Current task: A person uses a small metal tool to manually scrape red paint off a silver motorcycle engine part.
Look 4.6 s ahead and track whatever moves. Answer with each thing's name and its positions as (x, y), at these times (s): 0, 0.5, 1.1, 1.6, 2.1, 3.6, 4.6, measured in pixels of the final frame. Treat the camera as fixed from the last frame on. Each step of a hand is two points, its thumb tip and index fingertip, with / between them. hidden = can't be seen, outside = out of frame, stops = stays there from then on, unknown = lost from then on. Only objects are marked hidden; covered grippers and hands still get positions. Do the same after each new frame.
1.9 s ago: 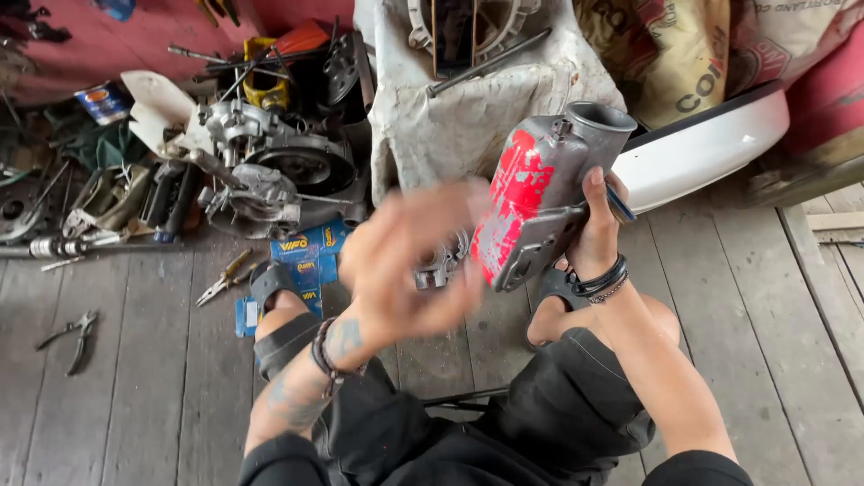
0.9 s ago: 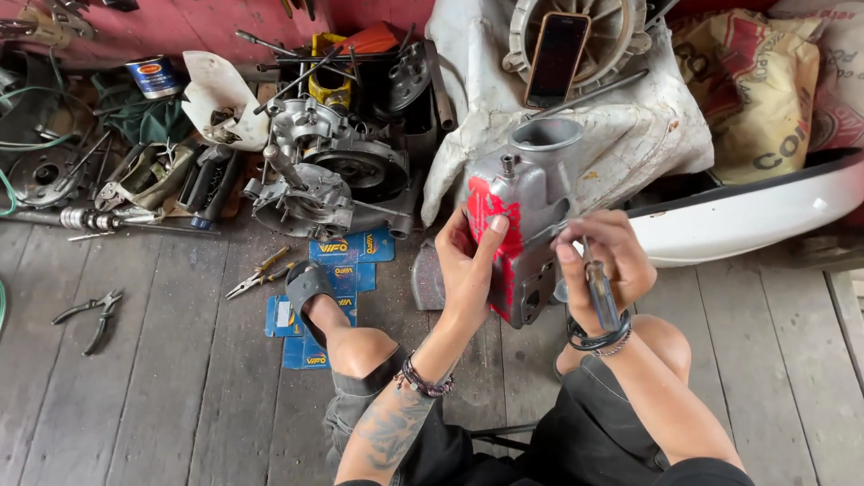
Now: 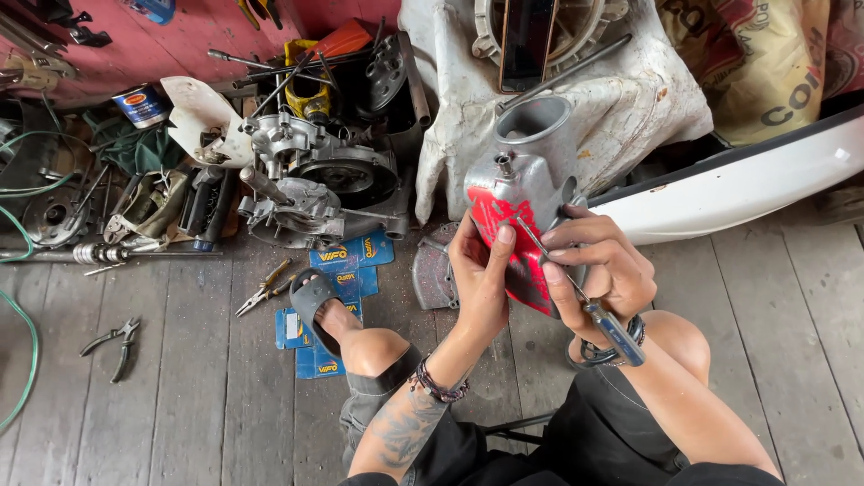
silver engine part with red paint: (524, 200) (510, 202) (509, 204) (505, 202) (501, 203) (484, 208) (486, 215)
blue-handled screwdriver: (589, 302) (566, 304) (569, 302) (557, 312) (565, 308) (550, 296) (545, 302)
left hand: (511, 225)/(508, 226) (501, 227)/(495, 227) (498, 218)/(494, 228) (488, 216)/(488, 230) (485, 215)/(485, 232) (470, 213)/(487, 219) (466, 216)/(490, 229)
right hand: (547, 260)/(554, 259) (530, 259)/(538, 270) (530, 249)/(538, 263) (524, 264)/(530, 274) (525, 252)/(530, 265) (516, 241)/(522, 249) (505, 250)/(510, 264)

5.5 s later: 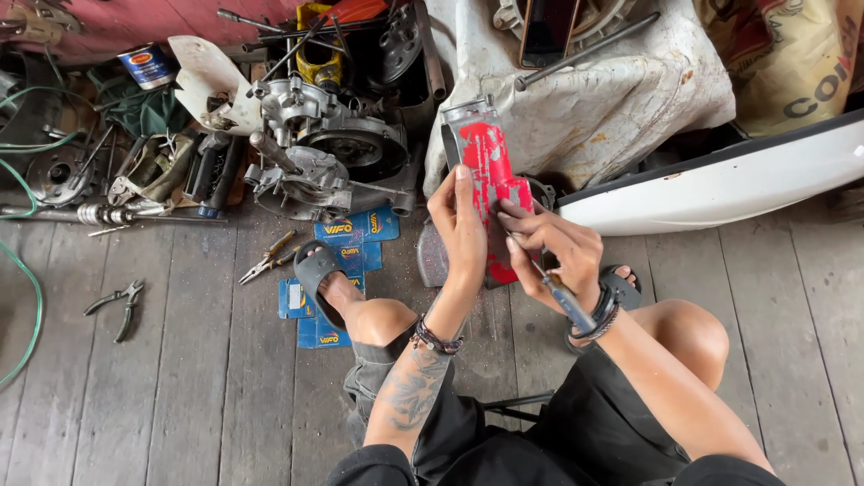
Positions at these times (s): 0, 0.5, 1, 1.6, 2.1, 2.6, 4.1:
left hand: (463, 171)/(481, 190) (469, 173)/(479, 173) (470, 173)/(491, 184) (445, 171)/(439, 169) (444, 169)/(439, 165) (448, 171)/(442, 166) (459, 178)/(463, 171)

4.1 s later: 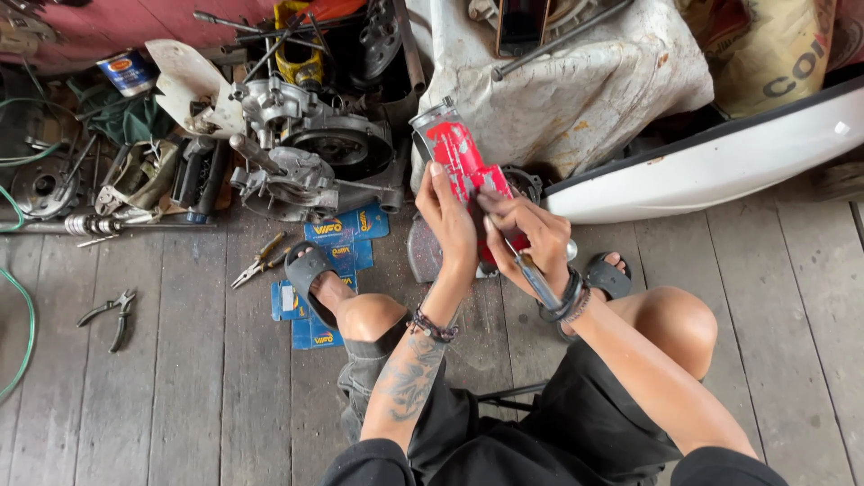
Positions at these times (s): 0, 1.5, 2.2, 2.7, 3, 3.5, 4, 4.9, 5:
silver engine part with red paint: (470, 182) (491, 194) (479, 176) (476, 192) (505, 198) (501, 193) (508, 197) (541, 169) (539, 170)
blue-handled screwdriver: (524, 266) (539, 248) (632, 229) (597, 253) (581, 220) (578, 225) (584, 229) (613, 228) (612, 228)
left hand: (441, 170)/(446, 162) (476, 161)/(483, 193) (487, 172)/(472, 163) (443, 174)/(452, 218) (479, 192)/(493, 195) (489, 204)/(492, 202) (478, 201)/(485, 226) (534, 235)/(517, 215) (528, 227)/(512, 218)
right hand: (488, 213)/(493, 229) (503, 206)/(512, 220) (588, 185)/(595, 189) (582, 213)/(557, 182) (540, 197)/(530, 172) (529, 238)/(527, 163) (541, 236)/(526, 172) (570, 225)/(579, 152) (567, 226)/(577, 153)

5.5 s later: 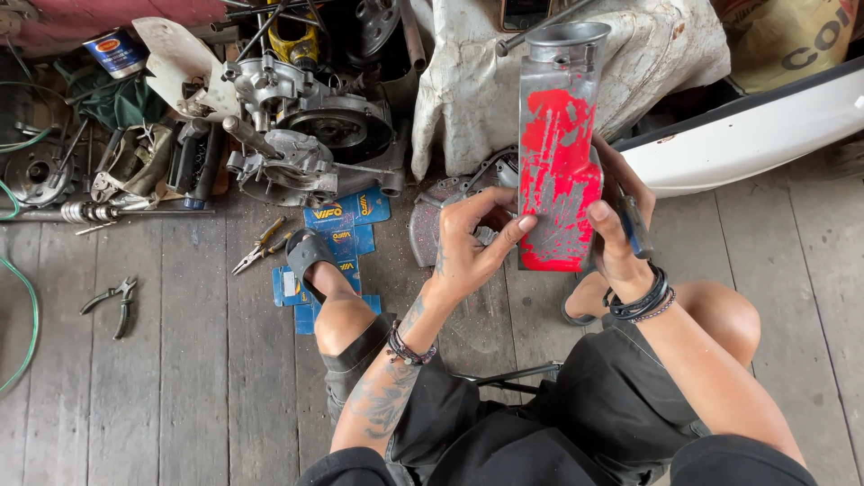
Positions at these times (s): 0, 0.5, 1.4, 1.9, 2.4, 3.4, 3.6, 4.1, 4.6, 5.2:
silver engine part with red paint: (559, 153) (593, 143) (597, 139) (574, 151) (550, 166) (578, 152) (569, 156) (601, 146) (599, 150) (594, 154)
blue-handled screwdriver: (629, 216) (659, 214) (662, 218) (638, 218) (630, 233) (647, 223) (645, 230) (665, 219) stops
left hand: (531, 217)/(525, 210) (515, 197)/(517, 195) (592, 294)/(620, 236) (566, 269)/(586, 204) (516, 244)/(524, 159) (579, 287)/(596, 224) (576, 289)/(590, 223) (577, 287)/(577, 238) (568, 279)/(579, 231) (570, 274)/(575, 223)
right hand: (596, 208)/(589, 134) (629, 191)/(630, 135) (635, 188)/(637, 140) (609, 206)/(610, 136) (587, 221)/(585, 149) (613, 206)/(615, 139) (601, 210)/(605, 139) (637, 193)/(634, 141) (633, 192)/(636, 152) (631, 196)/(627, 152)

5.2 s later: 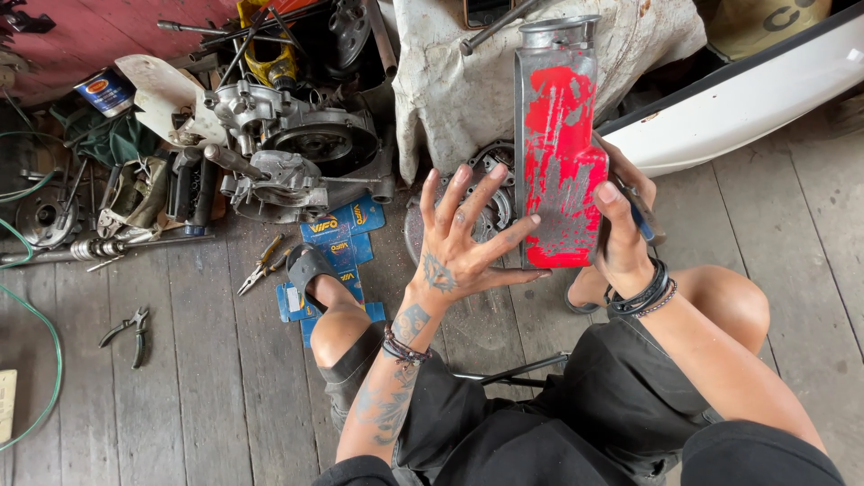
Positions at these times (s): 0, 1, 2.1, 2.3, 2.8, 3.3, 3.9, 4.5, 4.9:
silver engine part with red paint: (560, 146) (561, 138) (500, 226) (499, 226) (497, 229) (502, 232) (505, 241) (504, 235) (493, 239)
blue-handled screwdriver: (635, 209) hidden (562, 259) (563, 264) (565, 265) (571, 249) (578, 260) (569, 256) (572, 257)
left hand: (549, 269)/(545, 219) (517, 235)/(512, 221) (421, 193)/(423, 221) (418, 194)/(418, 221) (422, 195)/(416, 221) (455, 192)/(428, 226) (459, 196)/(440, 225) stops
right hand: (600, 186)/(595, 140) (603, 168)/(577, 160) (515, 228)/(502, 209) (511, 244)/(521, 237) (504, 247)/(533, 245) (517, 227)/(538, 234) (510, 240)/(530, 248) stops

